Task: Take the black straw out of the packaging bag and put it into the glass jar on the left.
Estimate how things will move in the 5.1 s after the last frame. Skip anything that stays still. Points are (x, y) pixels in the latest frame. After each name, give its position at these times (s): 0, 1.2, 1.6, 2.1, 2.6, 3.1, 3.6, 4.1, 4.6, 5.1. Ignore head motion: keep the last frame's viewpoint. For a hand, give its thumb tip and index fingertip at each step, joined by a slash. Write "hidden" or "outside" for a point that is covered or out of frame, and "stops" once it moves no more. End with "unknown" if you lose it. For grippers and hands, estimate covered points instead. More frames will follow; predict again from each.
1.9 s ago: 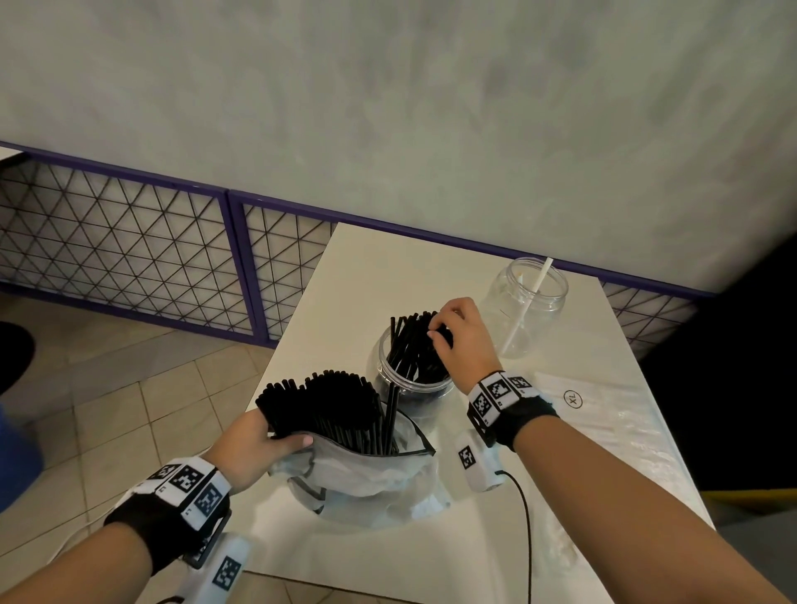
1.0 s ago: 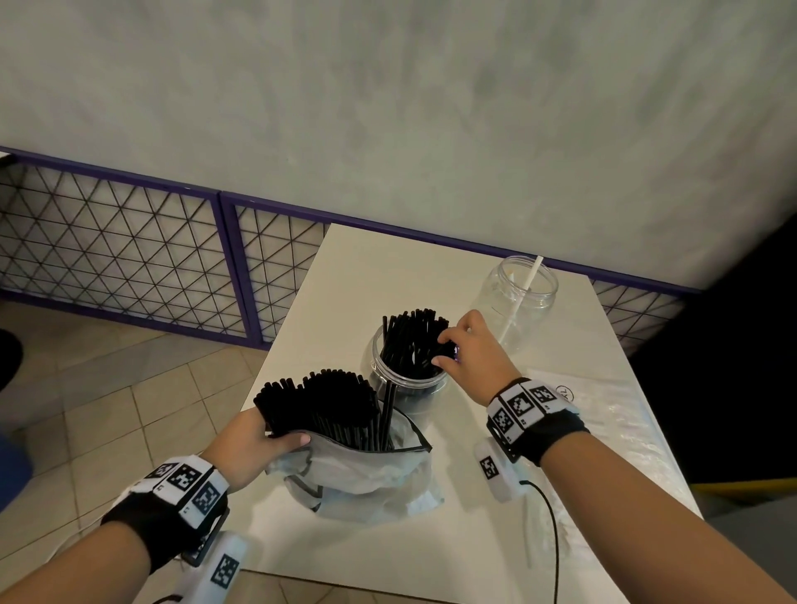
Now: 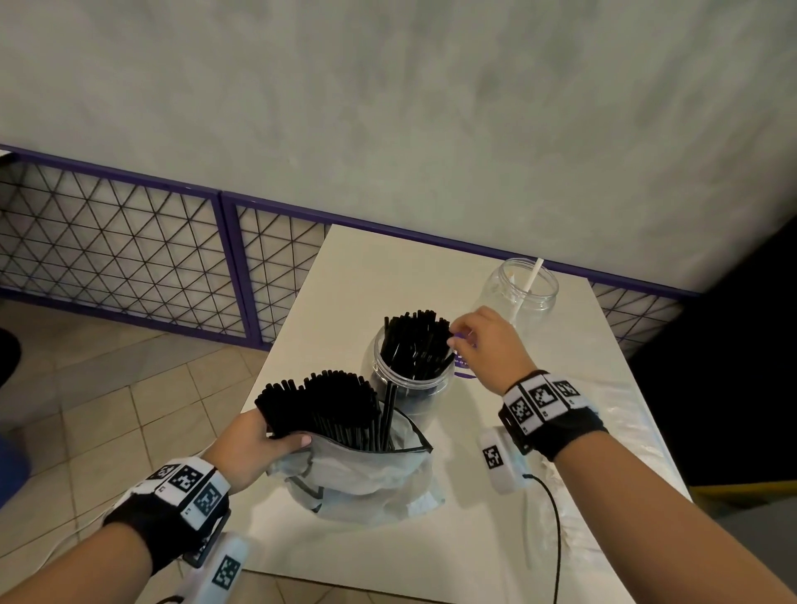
bunch of black straws: hidden hidden (385, 421) (420, 423) (496, 320) (426, 325) (409, 342) hidden hidden hidden
right hand: (450, 338)/(449, 330) (403, 375)/(407, 354) (355, 442)/(372, 394) (397, 403)/(413, 406) (502, 257)/(519, 270) (402, 294)/(419, 296) (385, 341)/(386, 302) (414, 320)/(398, 301) (399, 344)/(404, 300) (389, 352)/(403, 302)

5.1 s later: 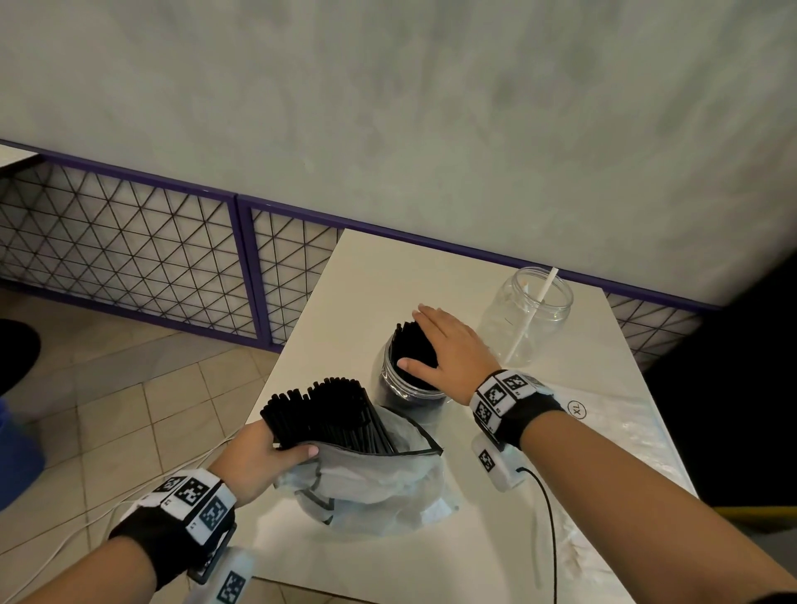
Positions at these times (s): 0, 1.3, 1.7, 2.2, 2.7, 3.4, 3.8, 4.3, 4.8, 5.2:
bunch of black straws: hidden hidden (386, 426) (417, 426) (480, 385) (431, 343) (424, 349) hidden hidden hidden
left hand: (313, 451)/(310, 426) (314, 448)/(311, 424) (327, 458)/(325, 429) (327, 452)/(323, 423) (326, 448)/(326, 425) (329, 446)/(326, 420) (339, 434)/(333, 411) stops
right hand: (400, 361)/(415, 310) (405, 384)/(401, 364) (359, 447)/(376, 395) (384, 420)/(400, 421) (481, 338)/(487, 341) (411, 306)/(429, 294) (392, 341)/(389, 328) (400, 363)/(406, 316) (387, 342)/(402, 307) (411, 324)/(415, 312)

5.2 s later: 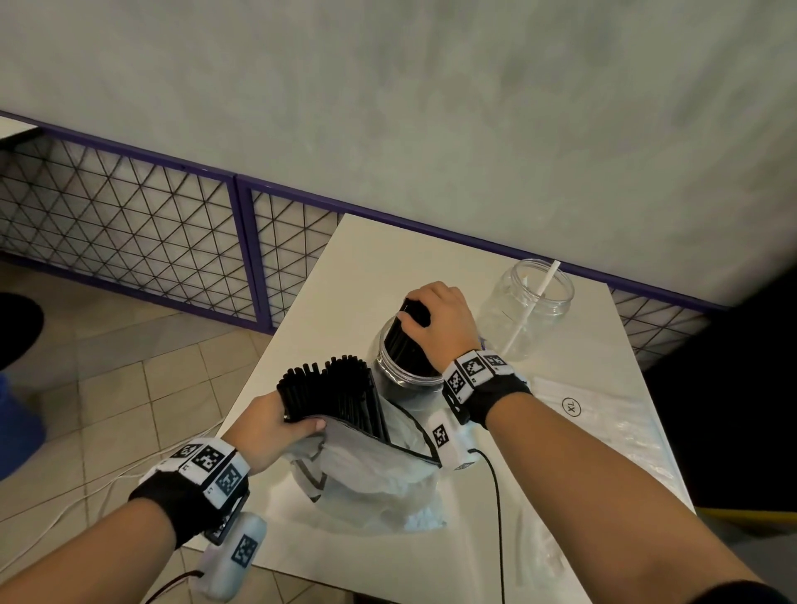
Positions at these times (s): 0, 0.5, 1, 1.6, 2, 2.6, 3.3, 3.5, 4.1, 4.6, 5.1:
translucent plastic packaging bag: (366, 475) (366, 473) (366, 472) (365, 473) (368, 474) (368, 472) (354, 487) (355, 496) (370, 490) stops
bunch of black straws: hidden hidden hidden hidden hidden hidden (382, 421) (384, 424) (440, 410) (437, 402) (501, 293)
left hand: (322, 422)/(318, 404) (320, 420)/(318, 401) (319, 422)/(317, 404) (317, 423)/(318, 405) (318, 424)/(316, 405) (318, 423)/(316, 403) (324, 437)/(321, 418) (337, 448)/(329, 413) (336, 440)/(323, 408) (337, 437)/(326, 410) (332, 434)/(322, 409)
right hand: (401, 313)/(406, 301) (406, 312)/(412, 298) (433, 322)/(426, 291) (405, 346)/(419, 294) (401, 318)/(402, 300) (419, 304)/(420, 278) (353, 437)/(369, 410) (360, 437)/(370, 421) (430, 374)/(424, 389) (430, 364)/(429, 375) (511, 244)/(517, 250)

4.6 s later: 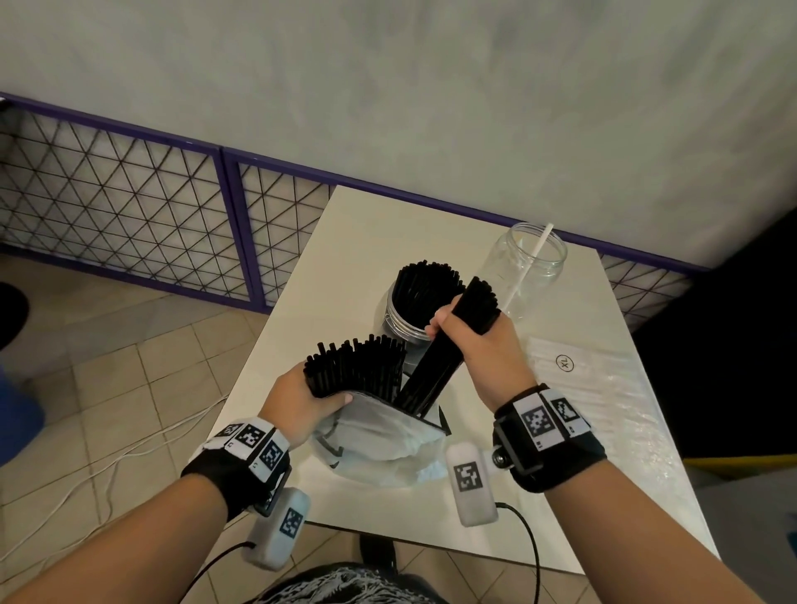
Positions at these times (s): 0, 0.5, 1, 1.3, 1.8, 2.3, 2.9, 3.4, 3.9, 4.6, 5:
translucent plastic packaging bag: (379, 440) (381, 436) (373, 432) (374, 431) (371, 430) (374, 430) (374, 428) (364, 437) (361, 437) (374, 432) (372, 430)
bunch of black straws: (447, 349) (506, 241) (432, 297) hidden hidden hidden hidden hidden hidden hidden hidden
bunch of black straws: hidden hidden hidden hidden hidden hidden hidden hidden (385, 362) (483, 246) (469, 257)
right hand: (438, 314)/(439, 323) (516, 192)/(522, 196) (437, 247)/(448, 230) (407, 290)/(423, 250) (418, 300)/(443, 252) (388, 301)/(397, 253) (400, 276)/(406, 247) (360, 389)/(399, 315) (358, 370)/(365, 360) (492, 201)/(491, 198) (468, 220)/(470, 217)

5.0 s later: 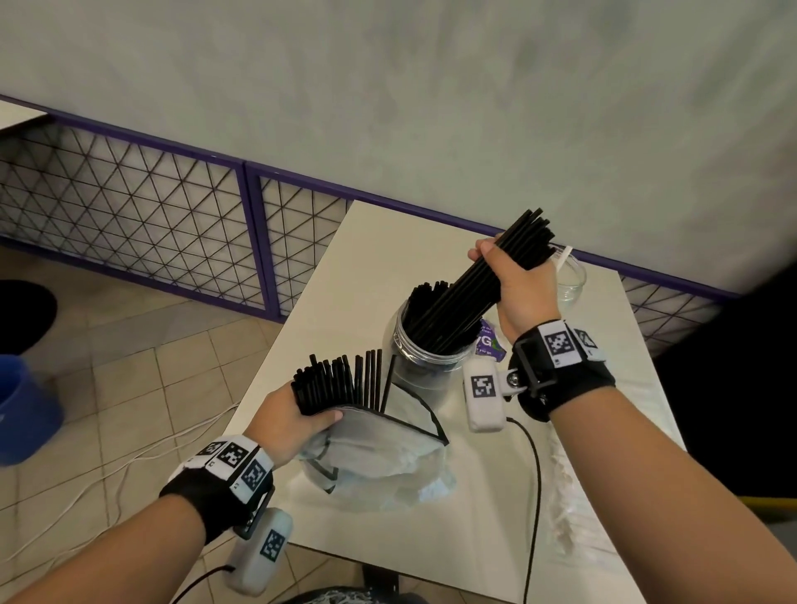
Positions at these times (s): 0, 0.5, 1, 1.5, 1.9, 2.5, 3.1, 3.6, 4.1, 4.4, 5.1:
bunch of black straws: (482, 284) (441, 319) hidden hidden hidden hidden hidden hidden hidden hidden hidden
right hand: (482, 245)/(484, 244) (456, 263)/(456, 245) (422, 300)/(415, 292) (441, 320)/(435, 292) (403, 317)/(406, 289) (417, 336)/(420, 297) (402, 327)/(418, 265) (394, 311)/(414, 291) (396, 319)/(402, 294) (401, 299)/(420, 281) (411, 315)/(418, 272)

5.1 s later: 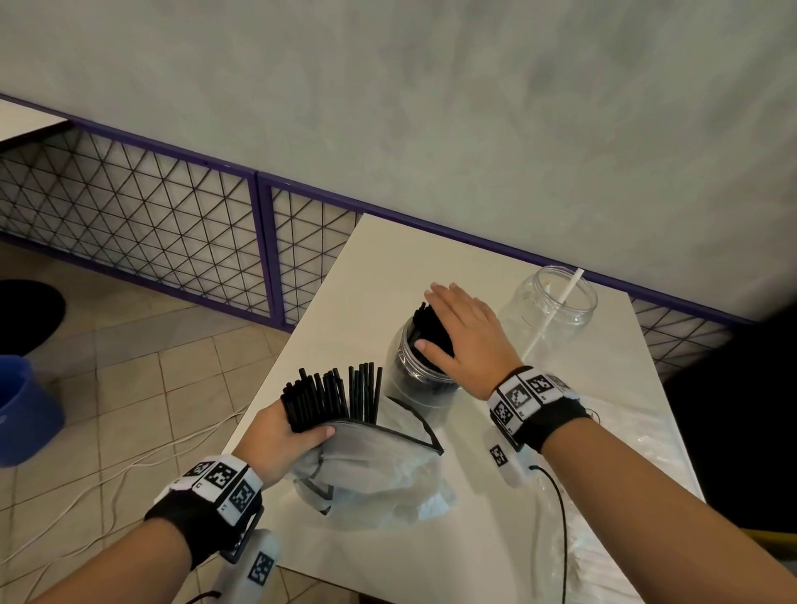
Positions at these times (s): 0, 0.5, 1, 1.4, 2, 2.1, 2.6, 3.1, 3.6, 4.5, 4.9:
translucent plastic packaging bag: (370, 472) (371, 472) (369, 473) (372, 474) (372, 474) (371, 474) (362, 480) (357, 494) (363, 475) (352, 454) (341, 459)
bunch of black straws: (331, 396) (332, 397) (330, 397) (334, 398) (334, 397) (334, 398) (345, 412) (348, 422) (403, 406) (402, 432) (395, 441)
left hand: (330, 429)/(323, 405) (334, 428)/(325, 403) (332, 431)/(323, 406) (334, 433)/(327, 408) (335, 432)/(327, 408) (335, 431)/(328, 409) (346, 444)/(339, 422) (363, 466)/(353, 429) (346, 453)/(352, 420) (333, 465)/(350, 405) (331, 463)/(310, 438)
right hand: (420, 338)/(427, 293) (401, 323)/(415, 310) (402, 314)/(417, 287) (432, 348)/(446, 298) (451, 344)/(455, 304) (453, 338)/(462, 297) (349, 431)/(364, 383) (323, 427)/(338, 394) (381, 389)/(390, 380) (371, 437)/(381, 427) (367, 449)/(374, 438)

